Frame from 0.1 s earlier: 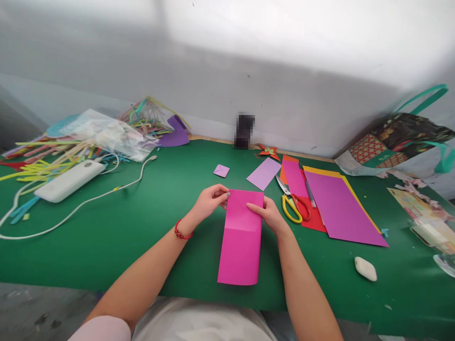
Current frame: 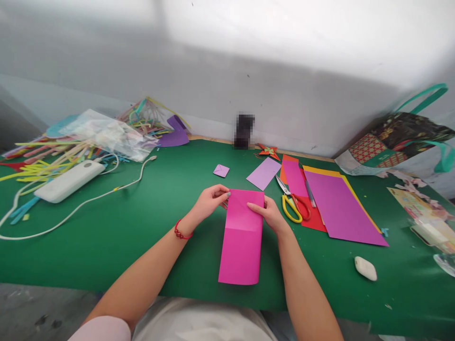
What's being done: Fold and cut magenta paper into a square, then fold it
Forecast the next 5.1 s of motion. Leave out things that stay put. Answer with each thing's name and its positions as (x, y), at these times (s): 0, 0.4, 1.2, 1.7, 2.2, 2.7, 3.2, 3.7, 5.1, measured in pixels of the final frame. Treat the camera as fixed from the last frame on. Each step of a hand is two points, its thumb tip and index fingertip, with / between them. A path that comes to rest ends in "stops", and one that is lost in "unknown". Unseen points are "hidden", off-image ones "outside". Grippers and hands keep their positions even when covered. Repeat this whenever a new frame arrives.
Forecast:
right hand: (248, 204)/(246, 200) (247, 205)/(246, 199) (247, 205)/(245, 199) (249, 205)/(246, 199) (250, 206)/(247, 200) (247, 204)/(247, 199) (248, 204)/(247, 200) (257, 193)/(260, 205) (257, 193)/(260, 209)

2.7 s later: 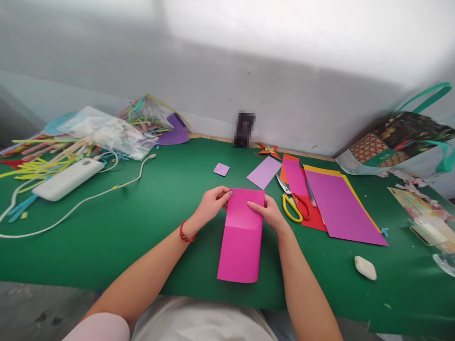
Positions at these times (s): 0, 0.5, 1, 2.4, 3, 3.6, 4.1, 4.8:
folded magenta paper sheet: (242, 233) (242, 235) (239, 239) (238, 235) (235, 225) (238, 226) (236, 223) (237, 221)
left hand: (234, 193)/(231, 197) (233, 193)/(230, 197) (234, 195)/(231, 198) (231, 192)/(228, 195) (225, 187)/(223, 190) (225, 187)/(224, 190) (222, 184)/(221, 188) (221, 184)/(221, 187)
right hand: (248, 203)/(247, 198) (248, 203)/(247, 199) (258, 192)/(261, 204) (257, 192)/(260, 209) (254, 195)/(254, 208) (249, 197)/(253, 209) (248, 199)/(252, 210) (246, 200)/(253, 211)

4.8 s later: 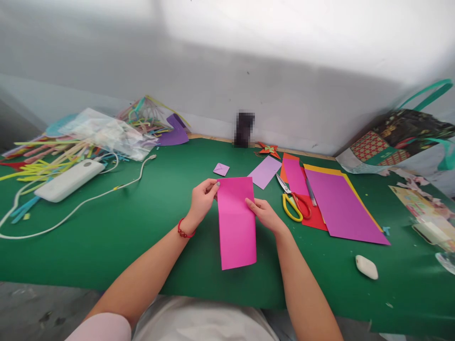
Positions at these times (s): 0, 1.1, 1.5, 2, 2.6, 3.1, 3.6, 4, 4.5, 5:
folded magenta paper sheet: (237, 221) (235, 214) (234, 211) (234, 213) (250, 230) (248, 227) (243, 225) (244, 226) (239, 227) (240, 231)
left hand: (220, 184)/(220, 187) (217, 181)/(218, 184) (215, 179)/(216, 182) (217, 180)/(217, 184) (226, 191)/(230, 184) (227, 189)/(229, 183) (228, 188)/(229, 193) stops
right hand: (246, 200)/(253, 211) (243, 204)/(253, 214) (242, 205)/(249, 219) (244, 203)/(250, 215) (252, 196)/(249, 202) (253, 195)/(249, 198) (250, 196)/(248, 202) (251, 196)/(246, 202) (251, 197)/(253, 208) (252, 196)/(253, 208)

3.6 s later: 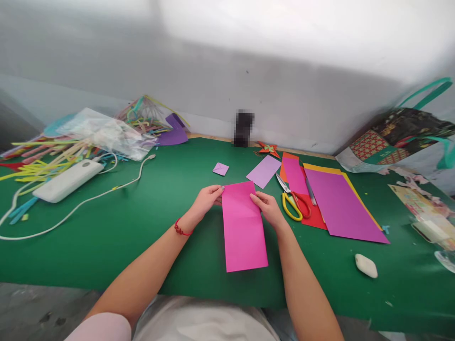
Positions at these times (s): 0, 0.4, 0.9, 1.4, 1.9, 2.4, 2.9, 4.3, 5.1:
folded magenta paper sheet: (242, 224) (243, 226) (239, 226) (239, 230) (242, 231) (247, 231) (250, 234) (247, 230) (242, 228)

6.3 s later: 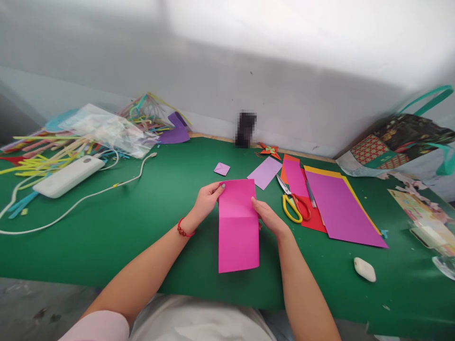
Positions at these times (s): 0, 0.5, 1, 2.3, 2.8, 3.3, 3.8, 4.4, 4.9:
folded magenta paper sheet: (238, 224) (239, 218) (235, 215) (231, 207) (230, 205) (237, 215) (242, 200) (241, 198) (236, 192)
left hand: (227, 186)/(228, 193) (224, 182)/(226, 189) (220, 180)/(223, 184) (213, 176)/(218, 179) (212, 175)/(215, 180) (222, 181)/(224, 188) (227, 184)/(230, 198) (230, 189)/(224, 201) (223, 184)/(217, 198)
right hand: (250, 198)/(250, 214) (244, 207)/(249, 220) (243, 207)/(250, 224) (241, 211)/(246, 229) (243, 205)/(247, 223) (244, 203)/(245, 214) (252, 194)/(249, 203) (248, 195)/(241, 201) (246, 198)/(245, 207)

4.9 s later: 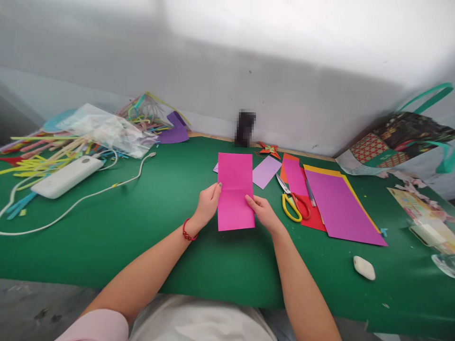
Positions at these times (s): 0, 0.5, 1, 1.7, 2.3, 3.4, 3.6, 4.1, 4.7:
folded magenta paper sheet: (235, 191) (234, 186) (237, 185) (245, 196) (245, 196) (246, 209) (246, 211) (245, 221) (245, 222)
left hand: (223, 184)/(217, 198) (220, 179)/(232, 187) (224, 183)/(229, 187) (231, 195)/(223, 208) (232, 197)/(225, 209) (235, 194)/(228, 206) (236, 196)/(229, 208) (225, 183)/(225, 190) (228, 186)/(224, 197)
right hand: (245, 197)/(245, 206) (243, 201)/(242, 208) (246, 200)/(245, 206) (252, 191)/(246, 191) (249, 193)/(247, 190) (259, 188)/(258, 196) (254, 190)/(252, 190) (247, 196)/(244, 191) (246, 197)/(243, 193)

